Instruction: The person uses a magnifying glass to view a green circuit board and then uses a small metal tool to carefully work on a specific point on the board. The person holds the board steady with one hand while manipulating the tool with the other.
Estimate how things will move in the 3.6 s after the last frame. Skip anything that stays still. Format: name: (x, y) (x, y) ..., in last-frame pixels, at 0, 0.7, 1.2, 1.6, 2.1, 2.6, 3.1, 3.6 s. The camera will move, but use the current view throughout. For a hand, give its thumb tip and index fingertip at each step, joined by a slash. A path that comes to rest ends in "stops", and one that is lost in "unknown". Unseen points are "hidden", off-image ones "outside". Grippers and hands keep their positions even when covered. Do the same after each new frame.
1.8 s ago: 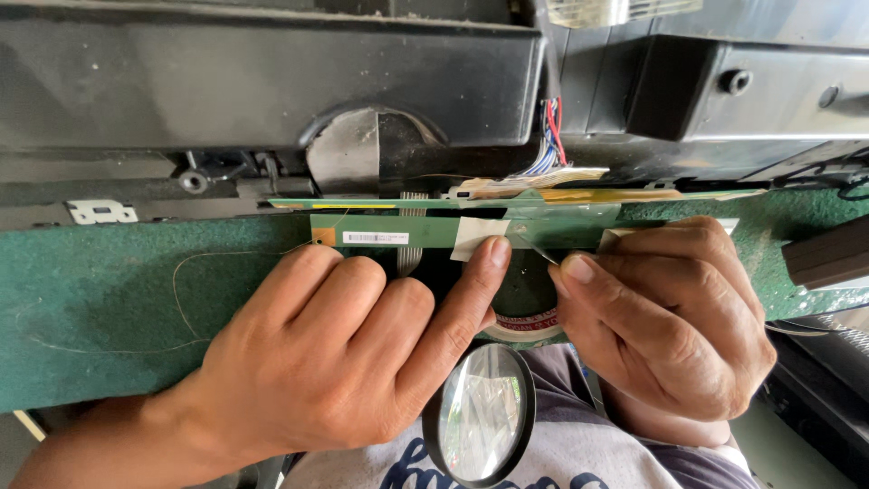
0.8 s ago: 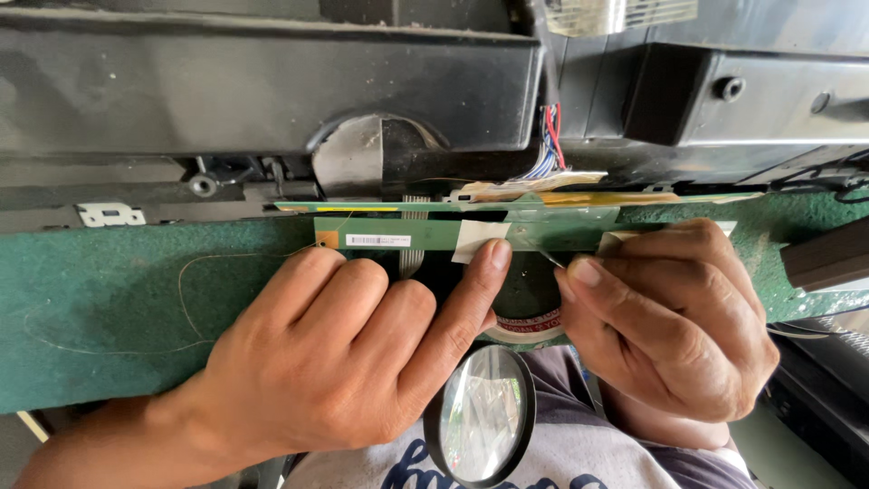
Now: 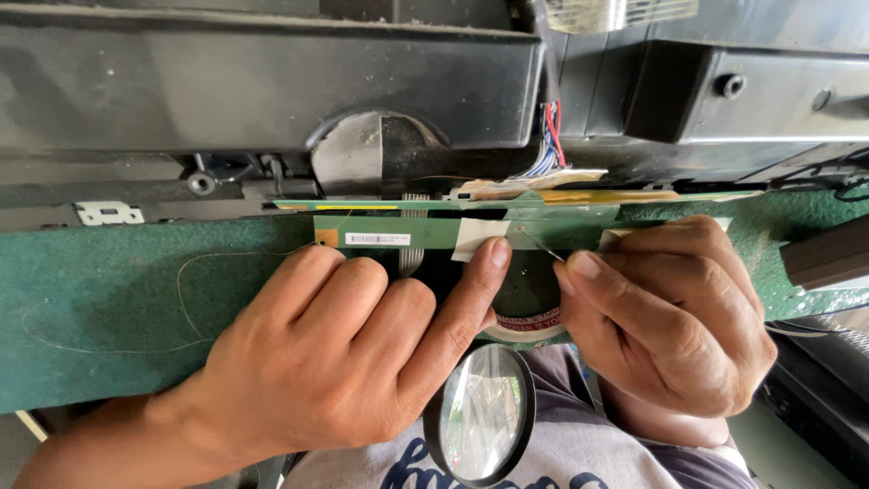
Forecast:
black-rimmed magnifying glass: (479, 414) (479, 421) (482, 466) (473, 470) outside (42, 390) (164, 327) (177, 338)
small pointed metal blade tool: (557, 257) (588, 273) (613, 322) (628, 338) (606, 275) (577, 262) (562, 266) (549, 259)
left hand: (481, 304)/(501, 244) (483, 310)/(503, 253) (488, 354)/(511, 319) (376, 376)/(422, 351) outside/(45, 364) (193, 339)/(204, 320) (283, 275)/(214, 288) (102, 316)/(162, 363)
right hand: (564, 256)/(588, 262) (598, 279)/(633, 285) (611, 316)/(638, 322) (634, 332)/(655, 346) (611, 279)/(636, 282) (590, 270)/(608, 274) (574, 262)/(590, 267) (565, 256)/(581, 264)

